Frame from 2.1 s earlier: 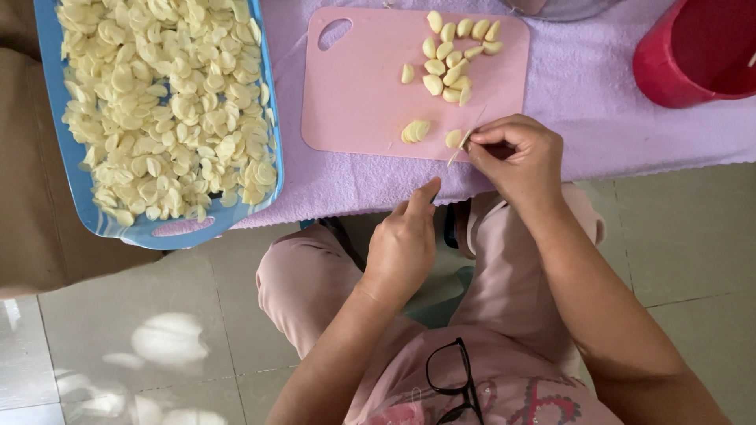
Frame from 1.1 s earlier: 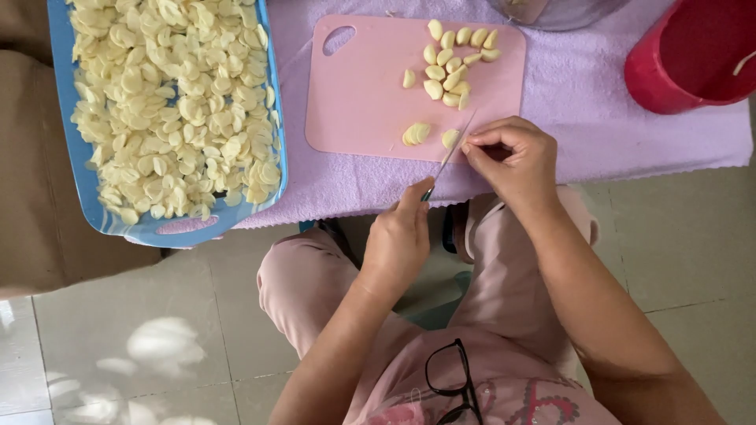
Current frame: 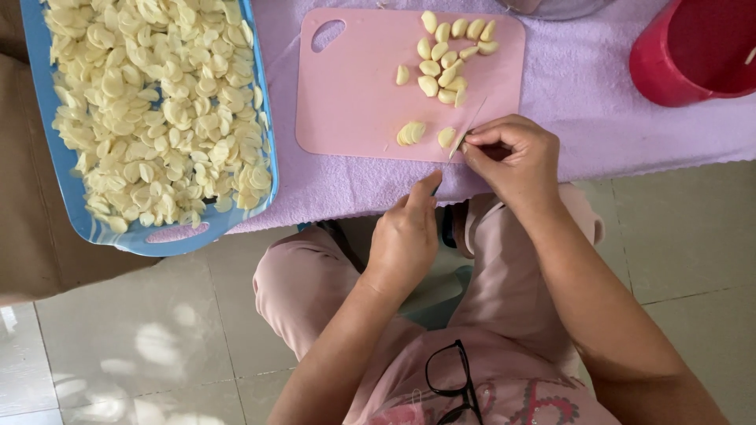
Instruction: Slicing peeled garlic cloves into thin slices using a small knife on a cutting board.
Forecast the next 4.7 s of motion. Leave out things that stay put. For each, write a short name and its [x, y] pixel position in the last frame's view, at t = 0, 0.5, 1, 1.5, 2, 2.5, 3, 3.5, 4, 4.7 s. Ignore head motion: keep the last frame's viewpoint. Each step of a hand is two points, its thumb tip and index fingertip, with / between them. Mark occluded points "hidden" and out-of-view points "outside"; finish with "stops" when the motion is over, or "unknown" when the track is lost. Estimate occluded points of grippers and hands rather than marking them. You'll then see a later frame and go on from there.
small paring knife: [450, 157] [443, 167] [443, 165] [442, 171] [449, 160] [440, 170] [440, 174] [443, 170] [452, 156] [441, 167]
left hand: [432, 203]/[439, 178] [422, 214]/[430, 189] [421, 215]/[430, 188] [424, 220]/[431, 194] [434, 204]/[439, 181] [423, 210]/[430, 185] [422, 222]/[431, 196] [424, 218]/[432, 192] [436, 198]/[442, 174] [421, 212]/[428, 188]

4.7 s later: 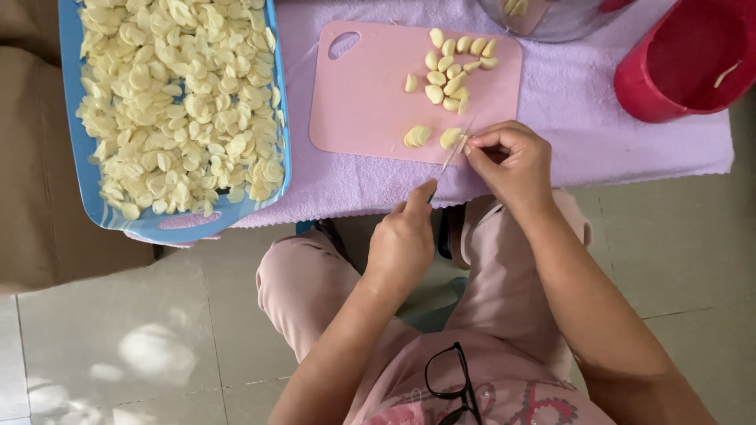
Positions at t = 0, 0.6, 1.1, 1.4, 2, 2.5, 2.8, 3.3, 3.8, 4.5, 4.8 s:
small paring knife: [444, 166] [444, 178] [453, 161] [458, 151] [451, 164] [414, 176] [417, 174] [435, 167] [448, 176] [450, 173] [452, 168]
peeled garlic clove: [489, 47] [489, 47] [489, 47] [489, 47] [489, 47] [489, 47] [488, 48] [493, 109] [476, 144] stops
left hand: [424, 209]/[431, 186] [429, 220]/[436, 194] [437, 204]/[442, 180] [442, 191]/[448, 167] [435, 201]/[443, 181] [398, 211]/[406, 188] [397, 213]/[405, 190] [417, 208]/[424, 183] [430, 215]/[437, 191] stops
right hand: [465, 147]/[471, 140] [470, 147]/[474, 140] [467, 146]/[473, 139] [465, 147]/[471, 140] [461, 151]/[468, 143] outside [487, 57]/[480, 41] [492, 118]/[491, 95] [476, 144]/[482, 133] stops

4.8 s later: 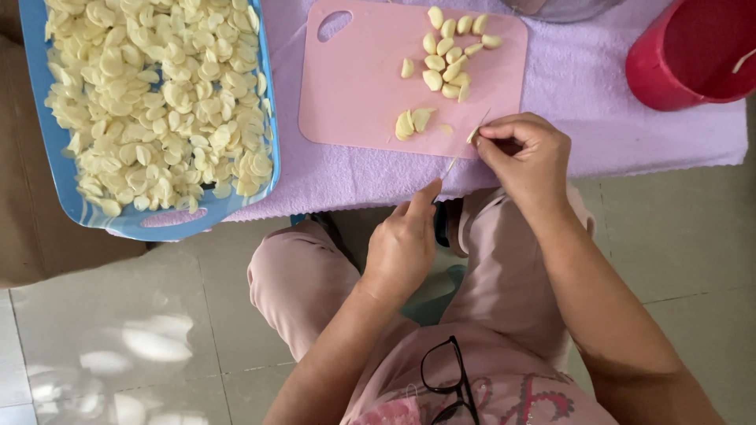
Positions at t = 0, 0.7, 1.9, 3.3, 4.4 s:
left hand: [430, 213]/[439, 185] [435, 201]/[442, 175] [440, 195]/[447, 171] [437, 202]/[444, 177] [435, 209]/[443, 183]

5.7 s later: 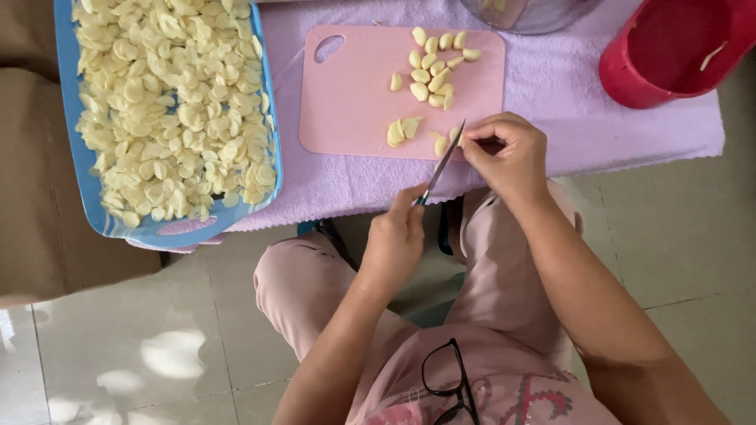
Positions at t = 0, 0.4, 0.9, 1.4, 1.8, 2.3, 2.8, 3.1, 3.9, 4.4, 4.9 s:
small paring knife: [433, 179] [441, 163] [443, 171] [451, 154] [446, 162] [445, 167] [446, 166] [450, 156] [441, 168] [442, 171] [450, 161]
left hand: [419, 210]/[426, 190] [425, 208]/[430, 183] [429, 214]/[434, 190] [435, 193]/[441, 169] [423, 208]/[432, 180] [429, 212]/[435, 187] [429, 210]/[434, 185] [434, 200]/[438, 175] [424, 211]/[430, 188] [424, 213]/[431, 189] [435, 201]/[441, 178]

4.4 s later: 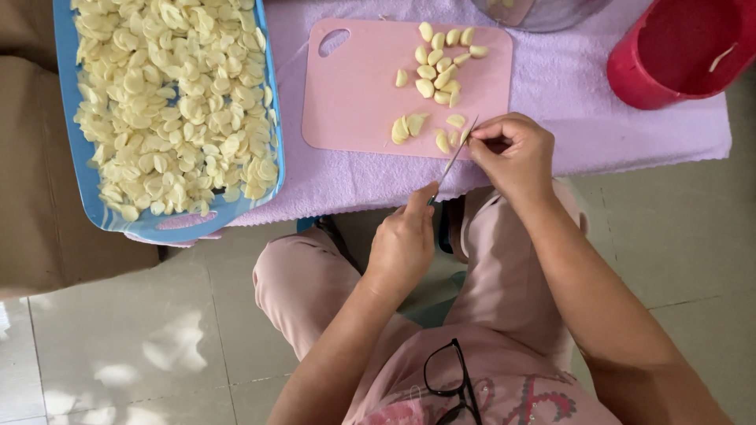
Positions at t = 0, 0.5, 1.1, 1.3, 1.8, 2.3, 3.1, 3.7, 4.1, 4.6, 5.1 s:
small paring knife: [446, 170] [455, 160] [446, 173] [448, 170] [441, 169] [399, 168] [397, 173] [377, 161] [376, 167] [361, 199] [369, 196]
peeled garlic clove: [467, 137] [469, 133] [464, 138] [461, 141] [509, 100] hidden hidden hidden hidden hidden hidden
left hand: [428, 212]/[436, 188] [439, 200]/[445, 177] [431, 204]/[438, 184] [432, 204]/[440, 184] [424, 197]/[434, 180] [383, 197]/[393, 177] [383, 207]/[390, 181] [370, 198]/[374, 171] [367, 199]/[372, 177] [345, 244]/[345, 222] [355, 242]/[355, 220]
right hand: [467, 139]/[476, 134] [469, 138]/[477, 134] [466, 136]/[475, 131] [459, 140]/[466, 135] [515, 95]/[531, 87] unknown

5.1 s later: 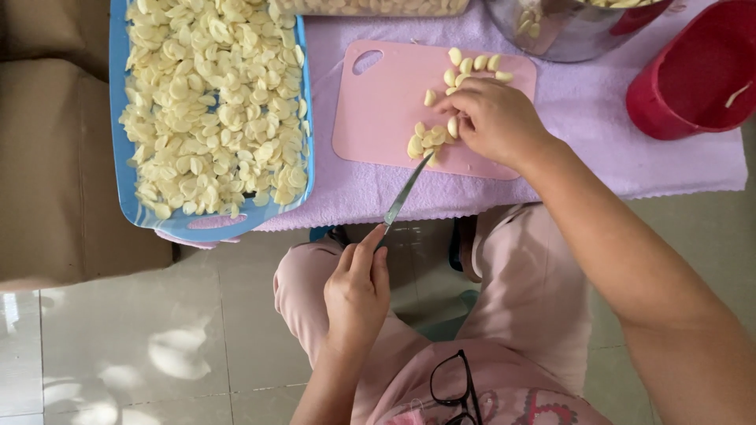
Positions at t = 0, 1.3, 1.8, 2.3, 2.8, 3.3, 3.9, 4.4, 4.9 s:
small paring knife: [395, 208] [331, 218] [343, 215] [345, 216] [349, 212] [349, 213] [460, 191] stops
peeled garlic clove: [493, 63] [493, 63] [493, 63] [493, 63] [493, 63] [490, 58] [494, 148] stops
left hand: [378, 251]/[379, 230] [328, 255]/[319, 242] [335, 252]/[329, 238] [332, 250]/[330, 238] [336, 247]/[332, 237] [337, 248]/[335, 234] [448, 224]/[454, 196] stops
right hand: [467, 118]/[439, 113] [711, 90]/[694, 61] [686, 100]/[696, 49] [744, 31]/outside [509, 68]/[503, 50] [484, 69]/[482, 56] [491, 152]/[497, 140] [498, 151]/[505, 142] [495, 151]/[503, 142]

